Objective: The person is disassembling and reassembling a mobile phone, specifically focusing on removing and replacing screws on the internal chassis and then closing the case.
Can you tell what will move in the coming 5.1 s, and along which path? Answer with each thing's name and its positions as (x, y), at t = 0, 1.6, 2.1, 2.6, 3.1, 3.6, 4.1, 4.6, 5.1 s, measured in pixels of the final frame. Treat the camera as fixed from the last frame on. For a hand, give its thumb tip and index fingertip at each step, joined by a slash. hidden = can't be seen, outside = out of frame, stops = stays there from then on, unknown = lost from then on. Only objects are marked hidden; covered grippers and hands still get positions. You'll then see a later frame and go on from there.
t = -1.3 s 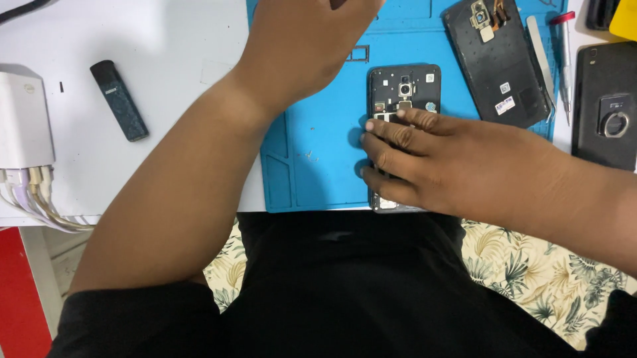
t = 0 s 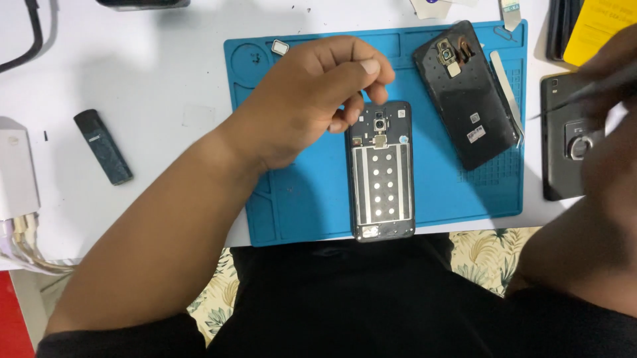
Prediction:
silver screwdriver with red cap: (587, 93) (512, 114) (516, 123) (516, 127) (476, 68) (452, 72) (449, 72) (444, 85) (437, 94)
left hand: (373, 70)/(388, 86) (384, 80)/(402, 98) (384, 79)/(402, 97) (382, 76)/(405, 95) (342, 71)/(343, 74) (344, 86)/(339, 88) (345, 88)/(341, 84) stops
right hand: (590, 105)/(569, 71) (479, 104)/(470, 90) (481, 119)/(474, 95) (481, 121)/(480, 98) (446, 76)/(464, 39) (436, 78)/(487, 9) (429, 84)/(471, 14) (418, 95)/(453, 40) (416, 106)/(445, 57)

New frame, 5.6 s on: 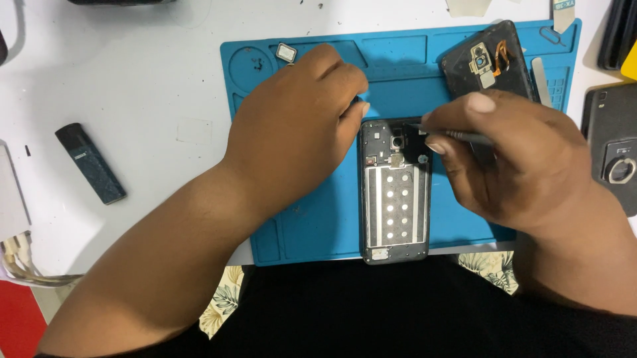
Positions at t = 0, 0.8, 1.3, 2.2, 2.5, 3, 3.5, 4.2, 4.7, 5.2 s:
silver screwdriver with red cap: (466, 136) (447, 132) (428, 133) hidden hidden (435, 132) (445, 128) (451, 132) (455, 129) (537, 108)
left hand: (359, 107)/(356, 101) (361, 109)/(357, 100) (363, 110)/(357, 100) (366, 110)/(361, 97) (365, 111)/(361, 97) (365, 110)/(363, 97) (365, 110)/(361, 99) (365, 111)/(360, 102) (365, 112)/(353, 113) (357, 118)/(348, 134)
right hand: (438, 134)/(473, 101) (431, 146)/(451, 108) (421, 148)/(438, 127) (462, 133)/(440, 128) (437, 131)/(433, 128) (430, 140)/(438, 118) (421, 147)/(443, 113) (451, 131)/(455, 104) (425, 139)/(460, 99) (507, 106)/(487, 100)

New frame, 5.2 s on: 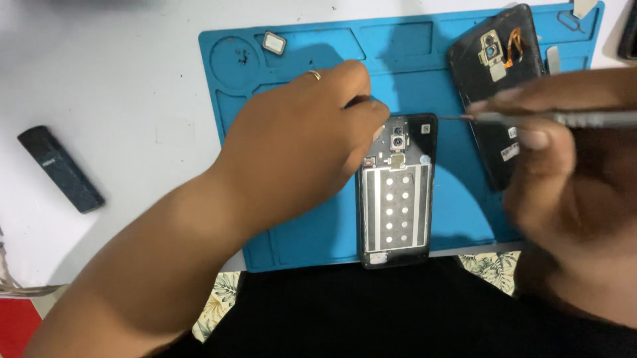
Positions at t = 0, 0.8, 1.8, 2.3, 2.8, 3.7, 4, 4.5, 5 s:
silver screwdriver with red cap: (557, 119) (515, 103) (473, 147) (465, 154) (518, 108) (511, 110) (510, 111) (476, 144) (501, 122)
left hand: (353, 121)/(344, 138) (336, 136)/(365, 116) (362, 131)/(351, 133) (362, 130)/(351, 134) (357, 127)/(344, 137) stops
right hand: (523, 117)/(499, 107) (476, 110)/(517, 84) (445, 154)/(494, 150) (436, 148)/(508, 136) (474, 105)/(613, 56) (467, 107)/(608, 70) (468, 108)/(600, 67) (442, 161)/(513, 139) (467, 122)/(602, 79)

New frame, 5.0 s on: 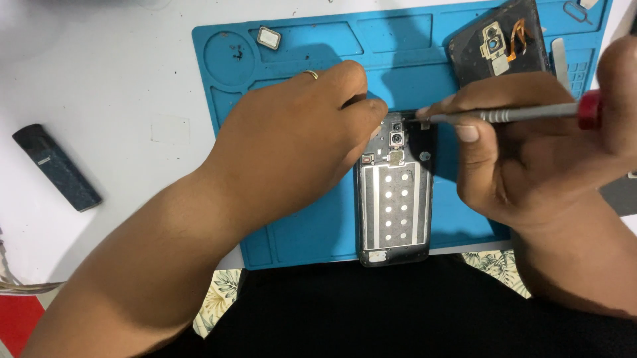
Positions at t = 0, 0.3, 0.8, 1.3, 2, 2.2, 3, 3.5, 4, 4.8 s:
silver screwdriver with red cap: (503, 115) (501, 117) (493, 125) (470, 132) (469, 128) (459, 132) (461, 140) (463, 133) (458, 133) (456, 135)
left hand: (355, 121)/(344, 130) (356, 123)/(345, 130) (355, 123)/(344, 132) (360, 125)/(349, 130) (358, 121)/(347, 133) (361, 122)/(352, 129) (363, 125)/(356, 126) (357, 120)/(344, 137) stops
right hand: (468, 115)/(609, 67) (466, 120)/(593, 76) (455, 129)/(559, 89) (444, 135)/(497, 119) (436, 148)/(477, 122) (445, 147)/(471, 129) (440, 150)/(473, 127) (438, 147)/(482, 112) (454, 147)/(478, 116) (442, 149)/(470, 118)

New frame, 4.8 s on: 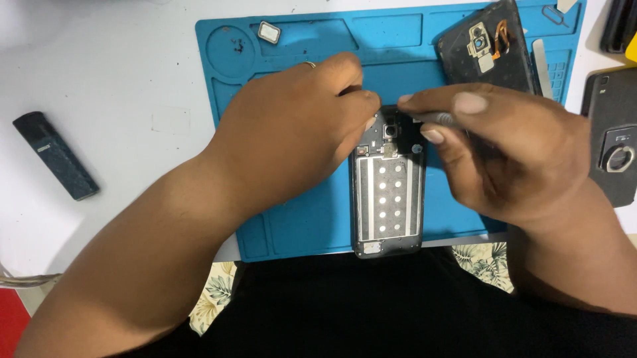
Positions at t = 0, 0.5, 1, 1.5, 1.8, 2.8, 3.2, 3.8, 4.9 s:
opened black smartphone: (388, 181) (389, 180) (389, 181) (389, 182) (388, 184) (389, 184) (389, 184) (393, 183) (398, 193)
silver screwdriver with red cap: (445, 118) (457, 118) (442, 127) (447, 139) (447, 143) (463, 142) (473, 147) (535, 152) (628, 91)
left hand: (360, 112)/(343, 126) (361, 115)/(346, 124) (364, 113)/(347, 124) (368, 115)/(350, 124) (367, 114)/(348, 127) (366, 113)/(345, 128) (364, 111)/(346, 125) (354, 115)/(363, 119) (355, 121)/(370, 103)
right hand: (432, 134)/(456, 99) (432, 134)/(463, 97) (426, 131)/(445, 109) (423, 134)/(456, 107) (418, 134)/(456, 107) (435, 128)/(476, 88) (427, 131)/(468, 89) (427, 135)/(459, 103) (573, 87)/(597, 34)

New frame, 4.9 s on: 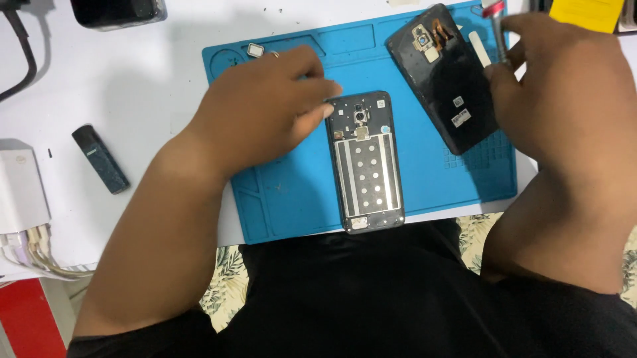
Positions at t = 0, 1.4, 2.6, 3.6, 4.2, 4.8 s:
opened black smartphone: (365, 162) (362, 167) (363, 164) (350, 184) stops
silver screwdriver with red cap: (501, 45) (473, 74) stops
black SIM card tray: hidden (316, 103) (408, 151) (388, 143) (380, 149) (362, 139)
left hand: (323, 108)/(333, 92) (302, 99)/(302, 100) (342, 191)/(366, 91) (336, 202)/(359, 124) (334, 203)/(360, 122) (334, 201)/(364, 115)
right hand: (500, 64)/(506, 21) (412, 121)/(438, 70) (428, 152)/(419, 153) (398, 148)/(396, 131) (389, 148)/(401, 152) (370, 142)/(376, 157)

